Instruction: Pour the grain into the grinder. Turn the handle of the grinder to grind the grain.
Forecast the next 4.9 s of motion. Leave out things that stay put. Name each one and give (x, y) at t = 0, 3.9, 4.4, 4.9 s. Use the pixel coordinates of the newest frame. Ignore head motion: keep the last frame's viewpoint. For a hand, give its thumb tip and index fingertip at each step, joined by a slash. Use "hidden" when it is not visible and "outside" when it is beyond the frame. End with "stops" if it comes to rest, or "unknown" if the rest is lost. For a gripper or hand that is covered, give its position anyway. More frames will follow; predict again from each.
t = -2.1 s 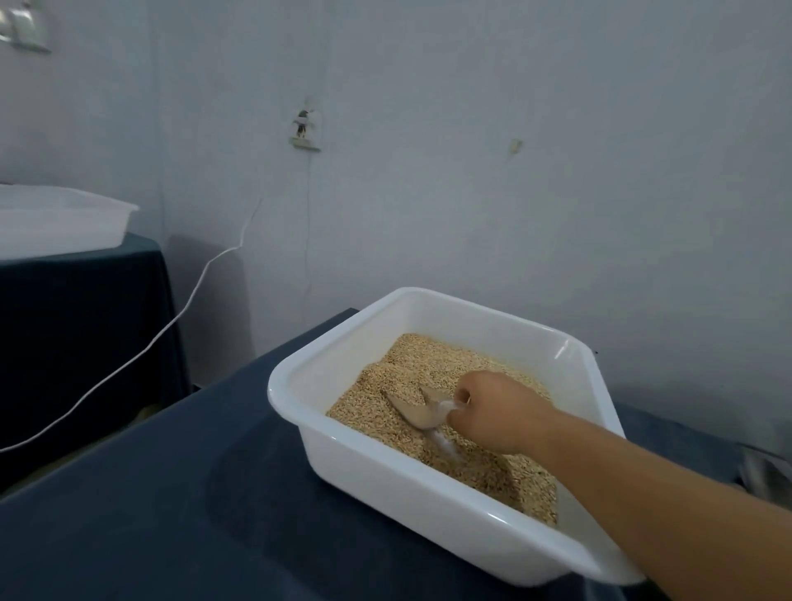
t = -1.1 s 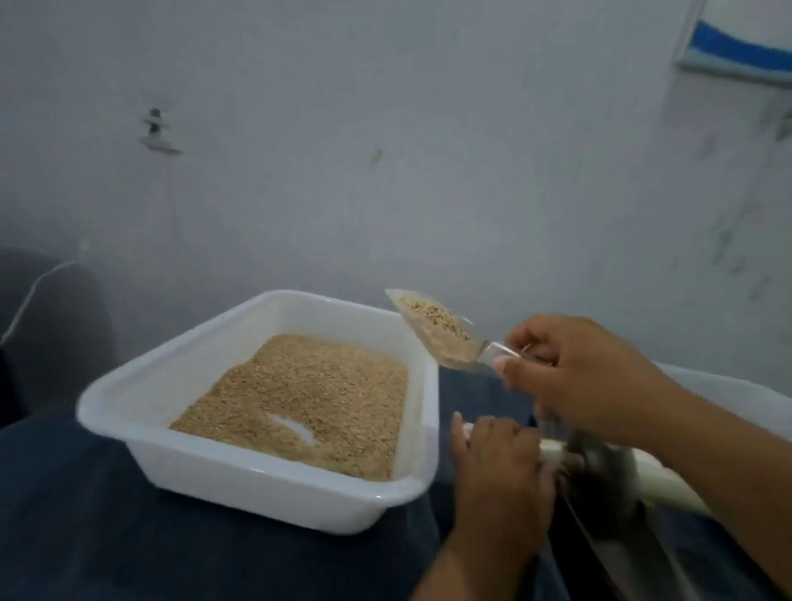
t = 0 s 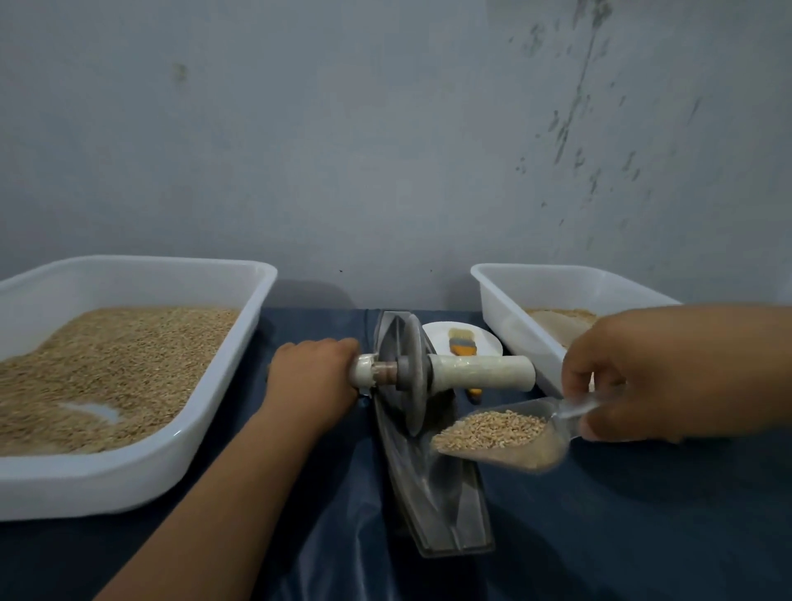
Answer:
small clear plastic scoop: (514, 436) (71, 400) (89, 399) (89, 399)
right hand: (561, 430)/(565, 415) (103, 428)/(115, 409) (401, 250)/(407, 272) (451, 328)/(457, 365)

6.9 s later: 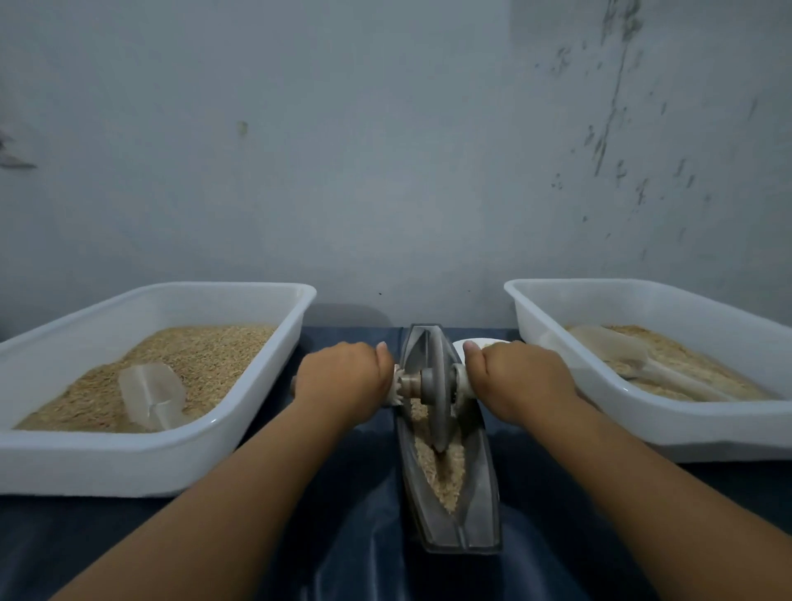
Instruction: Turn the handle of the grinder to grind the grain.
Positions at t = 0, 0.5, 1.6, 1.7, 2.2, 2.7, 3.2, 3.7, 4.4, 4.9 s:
metal grinding wheel with white handles: (437, 387) (435, 378) (450, 417) (449, 418) (437, 366) (439, 411) (430, 379) (441, 386) (452, 414) (438, 379)
left hand: (363, 372)/(373, 340) (364, 377)/(369, 353) (360, 411)/(378, 361) (361, 407)/(378, 357) (367, 351)/(373, 335) (356, 402)/(376, 358) (366, 372)/(366, 347) (381, 353)/(369, 359) (393, 390)/(388, 367) (372, 375)/(380, 331)
right hand: (471, 342)/(473, 359) (475, 346)/(476, 351) (488, 374)/(521, 391) (489, 369)/(515, 390) (474, 331)/(489, 356) (468, 356)/(491, 395) (455, 333)/(480, 369) (474, 342)/(482, 375) (487, 365)/(508, 414) (478, 350)/(493, 360)

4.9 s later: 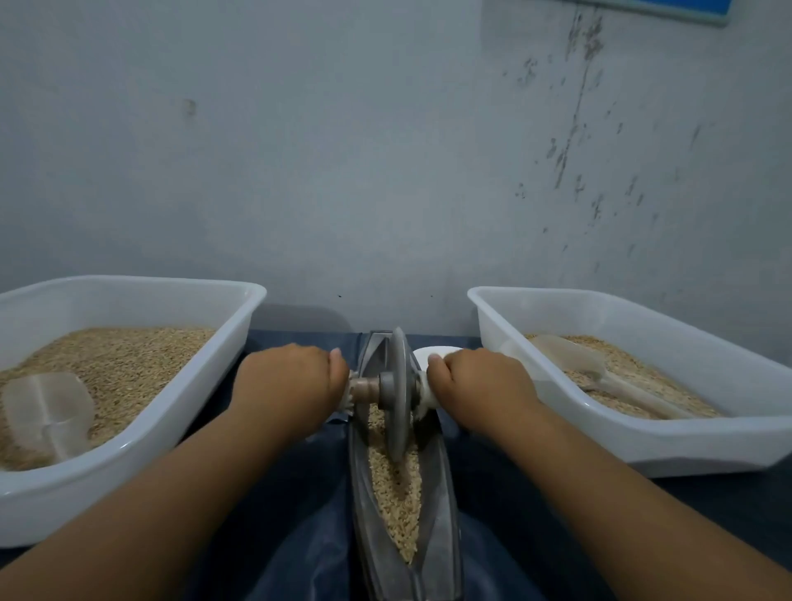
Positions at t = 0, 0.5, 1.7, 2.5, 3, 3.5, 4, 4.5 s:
metal grinding wheel with white handles: (396, 393) (397, 408) (393, 375) (390, 365) (409, 437) (391, 366) (409, 445) (393, 365)
left hand: (324, 388)/(334, 338) (301, 416)/(314, 367) (314, 367)/(322, 338) (314, 357)/(312, 343) (296, 430)/(317, 380) (308, 366)/(312, 339) (294, 440)/(308, 394) (310, 358)/(318, 327)
right hand: (440, 361)/(455, 372) (444, 355)/(454, 395) (432, 335)/(451, 373) (433, 326)/(450, 363) (451, 387)/(488, 425) (433, 330)/(452, 365) (458, 391)/(491, 429) (437, 328)/(455, 366)

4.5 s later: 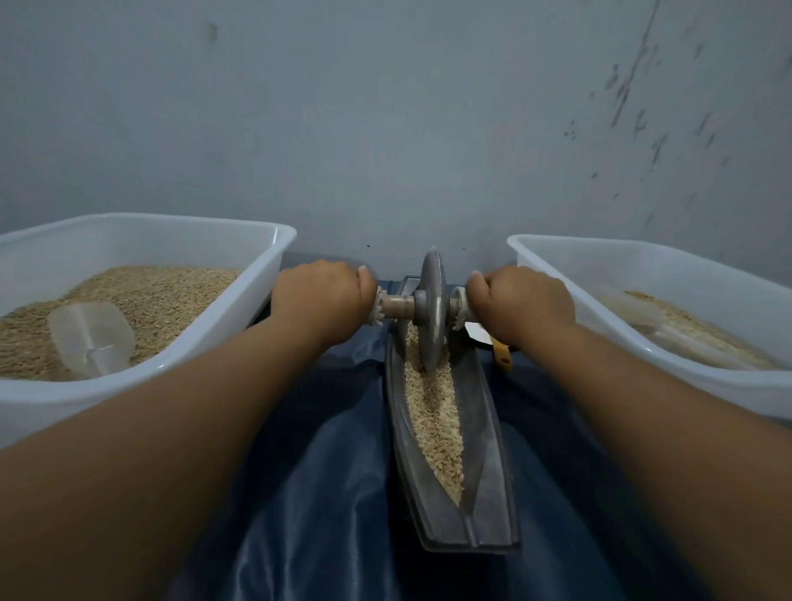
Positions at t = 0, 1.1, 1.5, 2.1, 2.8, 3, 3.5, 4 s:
metal grinding wheel with white handles: (431, 309) (430, 315) (443, 360) (426, 310) (446, 377) (433, 347) (438, 340) (438, 352)
left hand: (344, 298)/(352, 266) (341, 307)/(345, 281) (337, 351)/(358, 297) (339, 300)/(346, 267) (271, 400)/(311, 326) (335, 334)/(351, 289) (340, 329)/(359, 277) (345, 330)/(363, 290)
right hand: (480, 270)/(497, 311) (479, 275)/(498, 318) (495, 320)/(525, 355) (477, 268)/(496, 307) (510, 327)/(538, 378) (498, 316)/(522, 338) (484, 302)/(504, 337) (498, 304)/(504, 351)

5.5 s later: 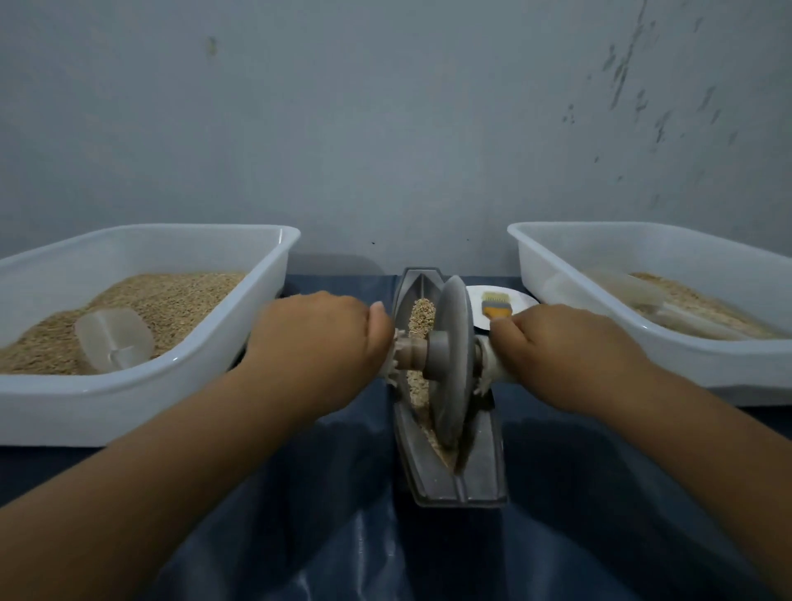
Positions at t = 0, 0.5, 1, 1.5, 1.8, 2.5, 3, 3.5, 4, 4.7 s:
metal grinding wheel with white handles: (450, 358) (427, 306) (451, 366) (429, 295) (444, 337) (431, 308) (435, 349) (439, 318) (441, 332) (450, 363)
left hand: (358, 349)/(369, 311) (349, 300)/(353, 276) (342, 363)/(360, 314) (352, 288)/(356, 265) (359, 323)/(372, 287) (351, 303)/(355, 274) (341, 352)/(356, 308) (356, 304)/(367, 272) (351, 315)/(365, 276) (298, 385)/(330, 316)
right hand: (501, 328)/(526, 332) (468, 263)/(486, 300) (492, 309)/(530, 357) (468, 257)/(484, 294) (492, 329)/(504, 317) (470, 269)/(488, 309) (483, 300)/(515, 334) (481, 291)/(499, 316) (490, 296)/(509, 330) (506, 313)/(550, 356)

